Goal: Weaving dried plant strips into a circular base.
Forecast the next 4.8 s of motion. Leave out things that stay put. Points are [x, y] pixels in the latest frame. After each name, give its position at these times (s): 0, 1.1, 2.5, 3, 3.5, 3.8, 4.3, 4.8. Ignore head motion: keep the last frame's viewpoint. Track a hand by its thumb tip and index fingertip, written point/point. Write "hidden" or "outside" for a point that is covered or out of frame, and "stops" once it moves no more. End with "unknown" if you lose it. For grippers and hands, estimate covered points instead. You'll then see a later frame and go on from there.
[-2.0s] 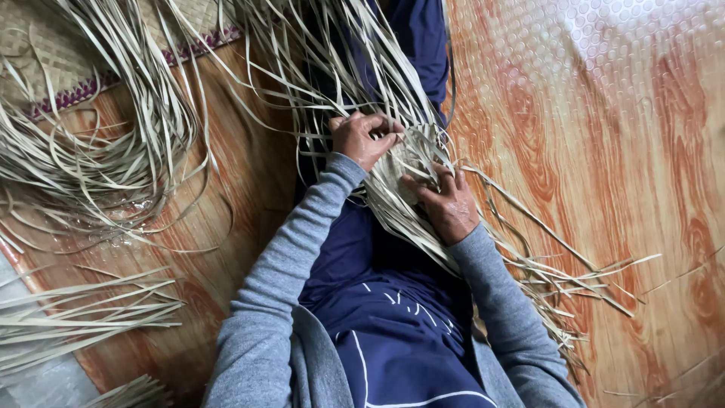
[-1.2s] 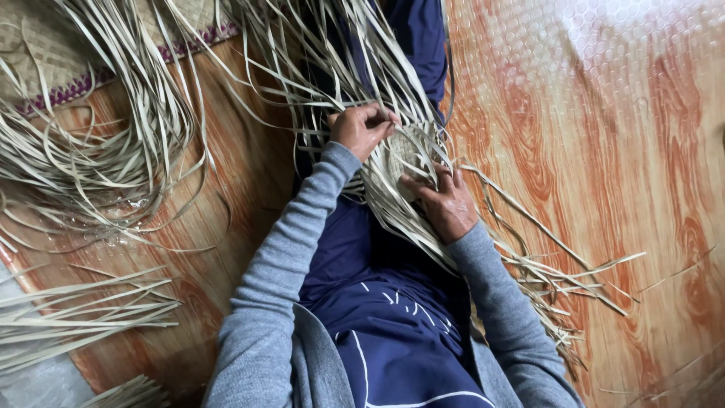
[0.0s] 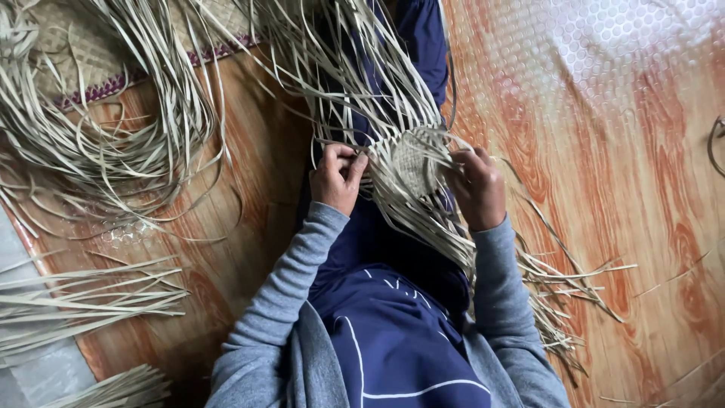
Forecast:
left hand: [365, 158]/[351, 155] [382, 163]/[367, 130] [393, 169]/[361, 132] [395, 172]/[363, 137] [384, 142]/[381, 138] [399, 148]/[405, 144] [404, 139]/[409, 138] [405, 140]/[407, 138]
right hand: [443, 169]/[450, 161] [443, 170]/[456, 134] [440, 182]/[456, 149] [435, 190]/[427, 188] [433, 194]/[425, 192] [433, 197]/[429, 195] [427, 199]/[438, 193] [416, 200]/[437, 189]

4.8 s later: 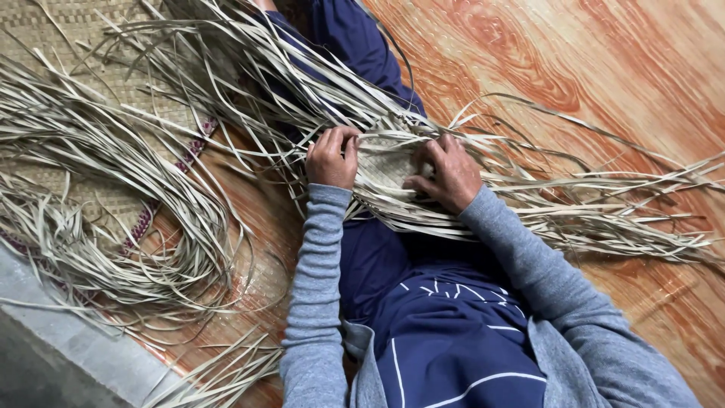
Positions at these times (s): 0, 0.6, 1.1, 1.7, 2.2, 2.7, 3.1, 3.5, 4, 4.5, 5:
partly woven base with long dried strips: [387, 159] [385, 157] [395, 169] [385, 172] [382, 163] [376, 166] [370, 159] [348, 176] [347, 179] [354, 173] [353, 172]
left hand: [357, 139]/[356, 137] [354, 133]/[349, 136] [358, 146]/[359, 143] [355, 159]/[359, 151] [361, 154]/[351, 148] [340, 145]/[328, 145] [312, 182]/[314, 186] [320, 182]/[315, 190] [312, 171]/[325, 187] [317, 161]/[327, 181] [315, 164]/[326, 184]
right hand: [406, 182]/[421, 158] [406, 182]/[422, 152] [432, 174]/[435, 166] [391, 172]/[392, 158] [399, 178]/[409, 176] [394, 171]/[405, 144] [387, 173]/[415, 143] [368, 231]/[367, 154] [369, 194]/[346, 151] [400, 202]/[351, 146] [414, 207]/[382, 166]

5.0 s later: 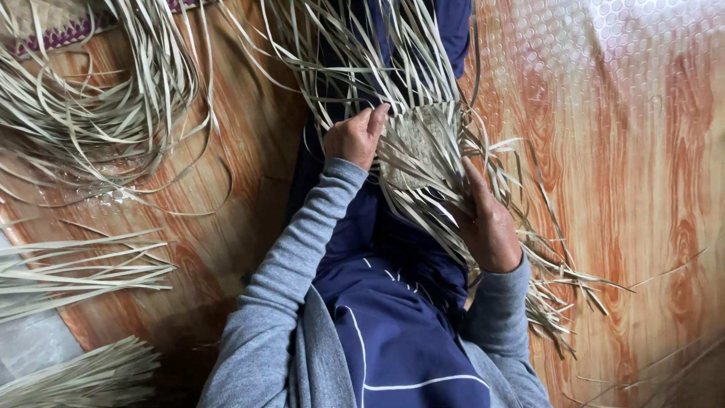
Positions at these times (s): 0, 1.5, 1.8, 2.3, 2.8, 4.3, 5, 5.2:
partly woven base with long dried strips: [419, 145] [415, 142] [413, 148] [414, 144] [424, 141] [428, 149] [434, 152] [437, 151]
left hand: [385, 110]/[368, 134] [375, 176]/[367, 172] [371, 181]/[364, 176] [365, 183]/[356, 179] [389, 183]/[383, 179] [370, 190]/[361, 189] [399, 130]/[380, 141] [398, 124]/[380, 137]
right hand: [447, 211]/[463, 162] [419, 194]/[424, 157] [417, 201]/[417, 165] [415, 204]/[417, 164] [417, 195]/[430, 155] [404, 228]/[429, 183] [470, 196]/[477, 152] [465, 166]/[482, 136]

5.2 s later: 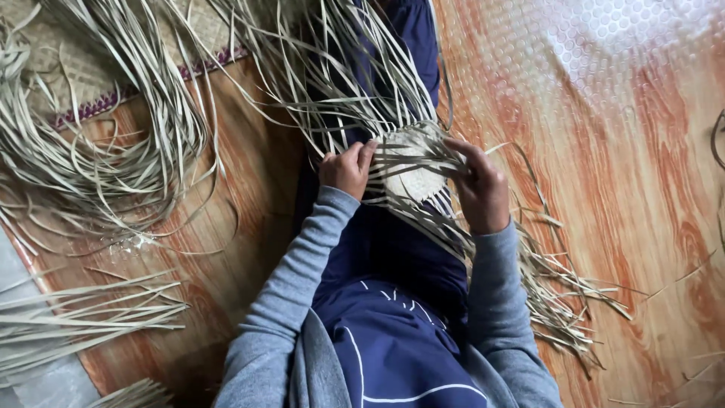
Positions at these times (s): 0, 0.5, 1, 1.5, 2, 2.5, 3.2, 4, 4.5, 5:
partly woven base with long dried strips: [412, 164] [411, 164] [405, 166] [403, 173] [399, 186] [382, 213] [386, 215] [410, 195] [388, 189] [394, 189]
left hand: [375, 147]/[363, 161] [372, 146]/[363, 162] [380, 144]/[361, 170] [369, 150]/[361, 171] [359, 181]/[354, 182] [327, 198]/[316, 193] [462, 233]/[473, 226] [370, 211]/[368, 203] [341, 206]/[340, 193] [342, 180]/[351, 182]
right hand: [438, 173]/[447, 144] [441, 158]/[440, 134] [423, 232]/[421, 190] [451, 246]/[443, 231] [470, 210]/[494, 159] [405, 276]/[413, 236] [434, 279]/[422, 263] [464, 231]/[471, 181] [433, 162]/[430, 150] [464, 173]/[457, 153]

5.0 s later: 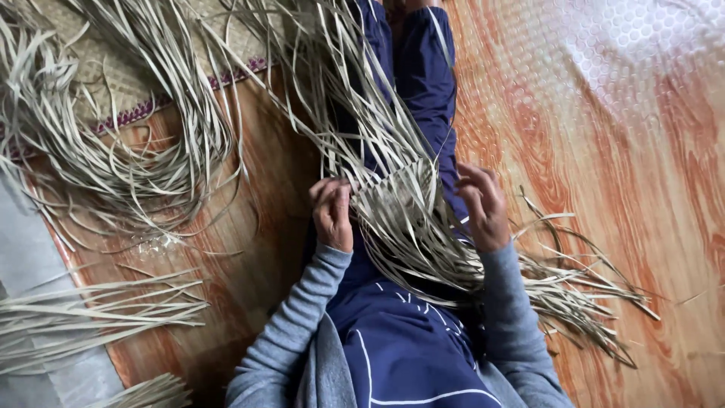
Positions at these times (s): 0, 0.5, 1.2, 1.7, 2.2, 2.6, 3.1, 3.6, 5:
partly woven base with long dried strips: [397, 198] [409, 208] [409, 222] [411, 231] [422, 215] [422, 229] [420, 226] [424, 225] [425, 220]
left hand: [345, 190]/[355, 191] [379, 189]/[371, 192] [309, 172]/[282, 166] [347, 64]/[345, 64] [361, 74]/[319, 49] [354, 202]/[352, 197] [374, 214]/[372, 218] [391, 215]/[376, 220] [406, 198]/[381, 213]
right hand: [464, 184]/[457, 164] [469, 301]/[463, 271] [472, 168]/[482, 133] [399, 175]/[405, 131] [463, 205]/[470, 147] [425, 285]/[445, 225] [420, 279]/[444, 220] stops

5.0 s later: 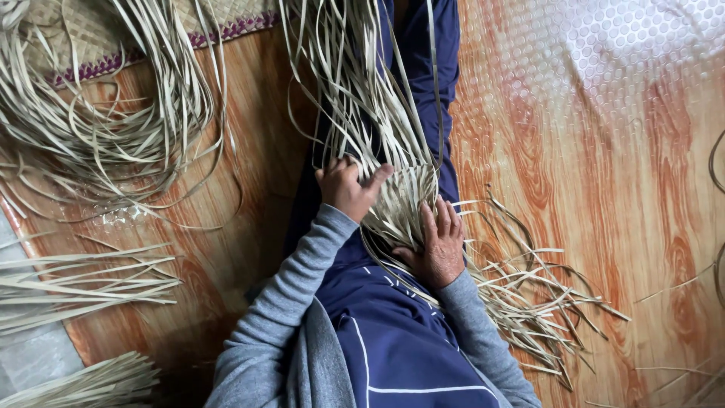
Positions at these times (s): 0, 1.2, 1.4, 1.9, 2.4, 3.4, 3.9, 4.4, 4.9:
partly woven base with long dried strips: [404, 198] [403, 185] [411, 177] [394, 177] [397, 181] [394, 189] [396, 192] [397, 188] [387, 182]
left hand: [391, 171]/[362, 184] [378, 161]/[368, 139] [352, 179]/[349, 184] [364, 230]/[354, 217] [362, 217]/[358, 214] [365, 181]/[357, 180] [363, 174]/[357, 174] [286, 90]/[278, 103] [336, 238]/[330, 204]
right hand: [392, 255]/[423, 204] [414, 228]/[413, 208] [418, 222]/[418, 201] [408, 224]/[404, 205] [405, 228]/[403, 207] [406, 233]/[405, 214] [405, 234]/[405, 215] [405, 238]/[405, 216] [409, 233]/[409, 209]

